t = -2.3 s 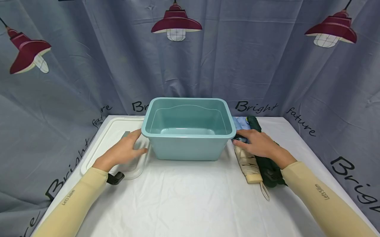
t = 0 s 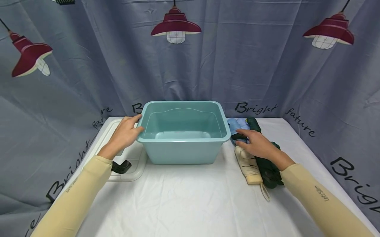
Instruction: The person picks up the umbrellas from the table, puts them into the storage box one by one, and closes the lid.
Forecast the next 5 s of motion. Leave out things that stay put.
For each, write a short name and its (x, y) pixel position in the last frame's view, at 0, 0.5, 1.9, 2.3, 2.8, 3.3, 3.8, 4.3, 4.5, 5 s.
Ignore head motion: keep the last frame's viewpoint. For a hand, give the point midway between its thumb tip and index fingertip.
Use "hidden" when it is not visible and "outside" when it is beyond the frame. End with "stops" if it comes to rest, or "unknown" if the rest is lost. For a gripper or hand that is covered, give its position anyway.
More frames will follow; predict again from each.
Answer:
cream folded umbrella: (248, 165) (248, 165) (248, 165) (248, 165) (245, 166) (245, 166) (245, 165) (246, 160) (247, 154) (248, 140)
left hand: (146, 120) (146, 120) (151, 117) (151, 116) (150, 116) (151, 117) stops
right hand: (240, 136) (245, 140) (245, 152) (245, 155) (240, 156) (240, 155) (240, 153) (241, 146) (242, 141) (243, 127)

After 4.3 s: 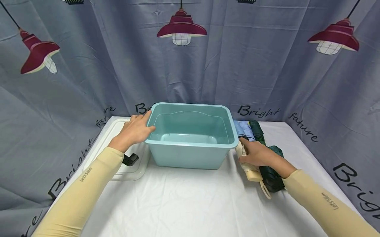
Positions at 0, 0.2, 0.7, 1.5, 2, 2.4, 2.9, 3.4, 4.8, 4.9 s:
cream folded umbrella: (249, 163) (250, 157) (252, 143) (246, 124) (230, 118) (215, 116) (195, 120) (182, 127) (170, 136) (170, 136)
right hand: (243, 148) (245, 143) (246, 130) (240, 111) (224, 107) (209, 106) (190, 112) (178, 119) (170, 137) (169, 137)

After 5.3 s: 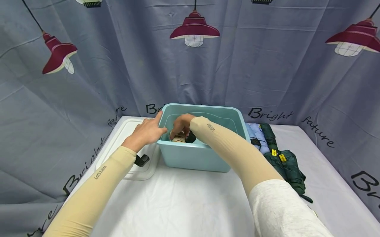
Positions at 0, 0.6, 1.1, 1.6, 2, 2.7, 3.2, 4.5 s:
right hand: (178, 138) (181, 138) (177, 140) (178, 138) (182, 135) (196, 134) (214, 130) (267, 134)

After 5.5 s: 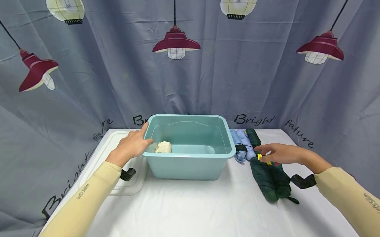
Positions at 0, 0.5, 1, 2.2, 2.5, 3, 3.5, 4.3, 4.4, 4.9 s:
dark green folded umbrella with yellow tag: (263, 178) (263, 178) (263, 178) (261, 178) (259, 178) (258, 178) (257, 178) (257, 177) (256, 176) (256, 173)
right hand: (261, 156) (264, 162) (264, 161) (257, 162) (258, 163) (255, 164) (254, 164) (253, 163) (252, 162) (251, 158)

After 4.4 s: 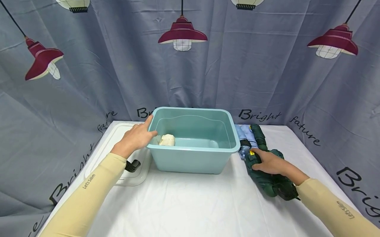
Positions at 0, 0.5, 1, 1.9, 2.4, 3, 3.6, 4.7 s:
dark green folded umbrella with yellow tag: (260, 172) (260, 169) (261, 165) (261, 149) (257, 138) (243, 127) (227, 121) (199, 129)
right hand: (256, 158) (255, 154) (255, 148) (257, 132) (251, 121) (238, 110) (224, 106) (195, 117)

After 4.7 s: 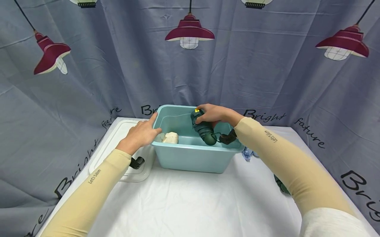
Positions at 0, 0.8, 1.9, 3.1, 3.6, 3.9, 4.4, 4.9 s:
dark green folded umbrella with yellow tag: (204, 128) (194, 136) (188, 139) stops
right hand: (200, 116) (190, 128) (187, 141) (187, 134) (190, 134) (189, 135) (189, 133) (196, 129)

